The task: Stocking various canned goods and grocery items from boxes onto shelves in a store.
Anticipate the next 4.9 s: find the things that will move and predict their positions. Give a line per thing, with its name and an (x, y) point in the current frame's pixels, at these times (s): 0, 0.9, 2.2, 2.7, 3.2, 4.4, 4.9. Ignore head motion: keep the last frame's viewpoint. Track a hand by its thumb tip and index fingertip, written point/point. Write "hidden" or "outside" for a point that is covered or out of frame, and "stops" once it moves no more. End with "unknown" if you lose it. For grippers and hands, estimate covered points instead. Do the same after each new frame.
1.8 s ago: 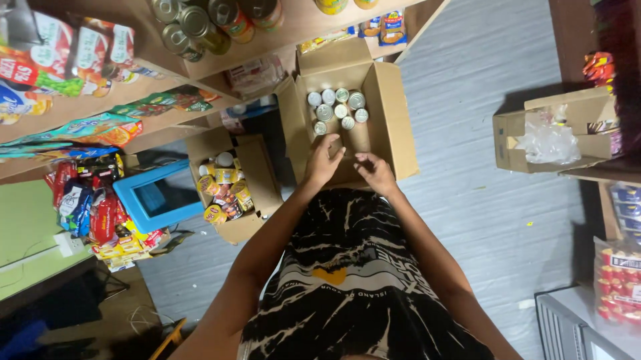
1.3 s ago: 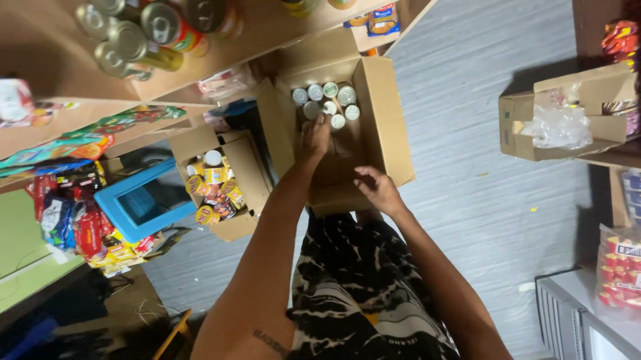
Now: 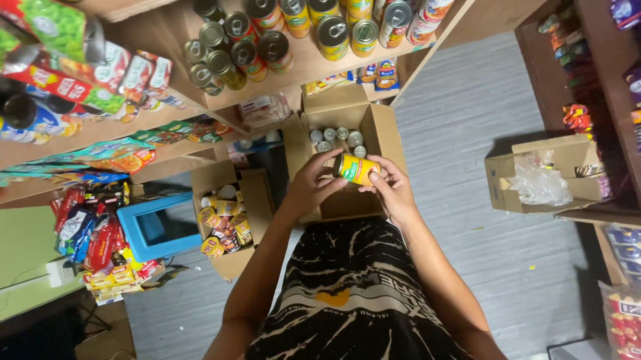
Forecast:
yellow-label can: (358, 170) (300, 40) (299, 36) (302, 60) stops
slim red-label can: (344, 158) (344, 158) (344, 158) (344, 158) (344, 158) (359, 185) (351, 176)
left hand: (343, 183)/(341, 150) (306, 56)/(296, 25) (299, 49)/(290, 25) (334, 136)/(326, 120) (347, 185)/(339, 177) (347, 176)/(348, 178) (324, 174)/(326, 157)
right hand: (371, 173)/(368, 157) (369, 169)/(368, 152) (363, 166)/(361, 153) (368, 178)/(366, 169) (366, 189)/(365, 183) (363, 193)/(367, 167) (365, 175)/(354, 174)

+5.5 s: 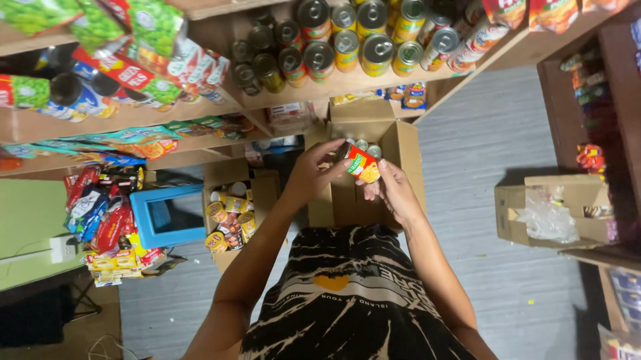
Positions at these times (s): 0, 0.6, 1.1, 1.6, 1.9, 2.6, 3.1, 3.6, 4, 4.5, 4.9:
slim red-label can: (360, 163) (287, 9) (284, 12) (282, 10) (281, 8) (280, 15) stops
left hand: (347, 164)/(343, 142) (289, 4)/outside outside (289, 10)/outside (291, 12)/outside (297, 36)/(277, 21) (294, 36)/(279, 15) (290, 70)/(281, 43) (325, 111)/(314, 85) (377, 197)/(374, 184) (370, 175)/(370, 161)
right hand: (383, 161)/(365, 167) (376, 168)/(362, 160) (374, 179)/(363, 169) (369, 183)/(361, 173) (369, 183)/(361, 173) (363, 184)/(355, 174) (358, 184)/(350, 175) (362, 186)/(354, 176) (380, 188)/(375, 180) (394, 197)/(391, 192) (398, 199)/(395, 192)

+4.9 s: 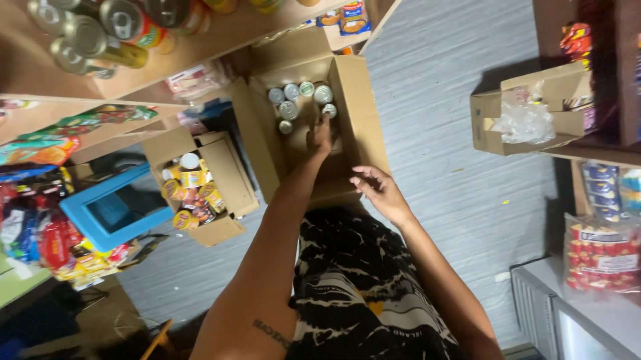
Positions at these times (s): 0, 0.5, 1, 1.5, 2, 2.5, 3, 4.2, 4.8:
slim red-label can: (329, 111) (327, 110) (339, 159) (327, 196) (208, 179) outside outside hidden (76, 1)
left hand: (330, 129)/(327, 112) (328, 114)/(327, 102) (329, 173)/(326, 152) (309, 209)/(298, 175) (213, 199)/(180, 161) (88, 2)/outside (89, 7)/outside (311, 147)/(299, 135) (297, 104)/(281, 93)
right hand: (356, 182)/(353, 170) (371, 187)/(367, 175) (362, 176)/(366, 156) (330, 211)/(334, 186) (320, 213)/(319, 182) (321, 218)/(319, 190) (317, 219)/(313, 193) (347, 192)/(345, 179) (342, 200)/(341, 188)

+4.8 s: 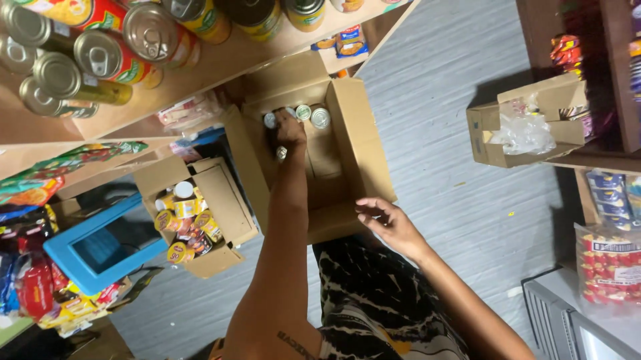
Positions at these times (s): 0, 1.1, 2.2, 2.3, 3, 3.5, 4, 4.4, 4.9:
white and orange can: (286, 114) (367, 208) outside outside hidden hidden hidden hidden hidden
short red-label tin: (319, 118) (319, 118) (319, 118) (319, 118) (319, 118) (319, 118) (319, 118) (324, 102) (351, 178)
left hand: (300, 120)/(283, 109) (345, 217)/(338, 170) outside outside (339, 209)/(332, 196) (350, 180)/(343, 166) (335, 138)/(335, 122) (331, 114)/(332, 98) (359, 181)/(352, 168)
right hand: (361, 219)/(358, 205) (381, 214)/(383, 184) (406, 199)/(405, 170) (405, 196)/(403, 170) (381, 202)/(377, 185) (385, 196)/(380, 182) (398, 197)/(389, 197) (400, 214)/(394, 209) (398, 225)/(400, 200)

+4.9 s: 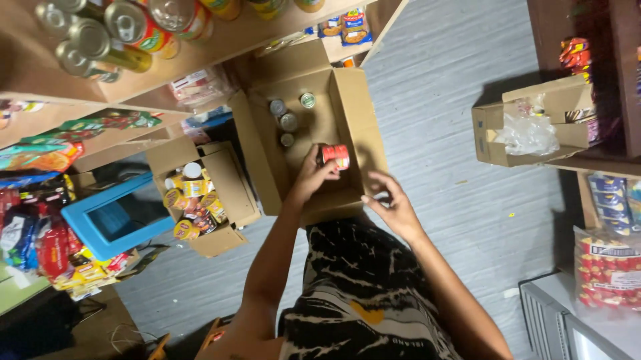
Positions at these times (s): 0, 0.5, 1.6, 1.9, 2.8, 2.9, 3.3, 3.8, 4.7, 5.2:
short red-label tin: (329, 156) (321, 223) (300, 270) (304, 264) (305, 269) (301, 275) (274, 291) (279, 318) (276, 282) (248, 274)
short red-label tin: (342, 157) (342, 206) (358, 229) (354, 225) (352, 219) (352, 220) (341, 223) (341, 228) (324, 237) (323, 222)
left hand: (336, 159)/(330, 147) (315, 200)/(316, 202) (319, 249)/(300, 188) (328, 259)/(306, 208) (299, 222)/(303, 210) (294, 229)/(294, 208) (297, 247)/(290, 186) (298, 265)/(299, 199) (293, 230)/(284, 187) (283, 214)/(267, 159)
right hand: (364, 199)/(368, 176) (334, 220)/(331, 187) (330, 233)/(341, 209) (323, 240)/(335, 187) (334, 251)/(335, 178) (325, 248)/(332, 182) (310, 243)/(330, 185) (309, 246)/(319, 194) (312, 232)/(304, 188) (318, 210)/(312, 176)

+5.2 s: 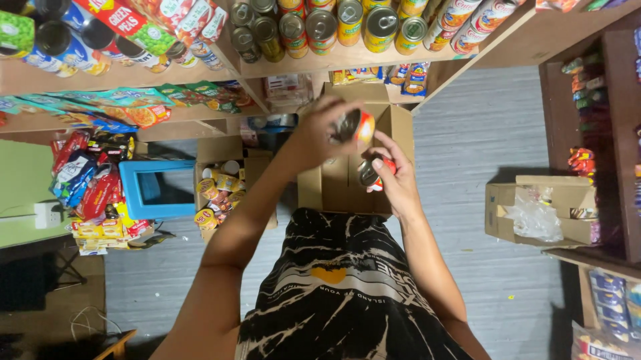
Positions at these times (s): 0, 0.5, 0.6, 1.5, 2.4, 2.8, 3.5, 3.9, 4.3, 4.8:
short red-label tin: (357, 128) (323, 9) (323, 8) (324, 15) (328, 23) stops
short red-label tin: (376, 172) (379, 172) (381, 173) (379, 176) (383, 155) (377, 159) (335, 43) (318, 8) stops
left hand: (358, 142)/(358, 100) (330, 30)/outside (327, 31)/outside (321, 34)/(320, 5) (382, 184)/(382, 131) (373, 181)/(391, 136) (338, 73)/(343, 23) (313, 28)/outside (313, 27)/outside (308, 26)/outside
right hand: (376, 159)/(376, 136) (391, 154)/(386, 136) (393, 156)/(388, 138) (394, 155)/(381, 142) (405, 147)/(381, 142) (405, 147)/(368, 154) (394, 149)/(376, 137) (393, 153)/(373, 144) stops

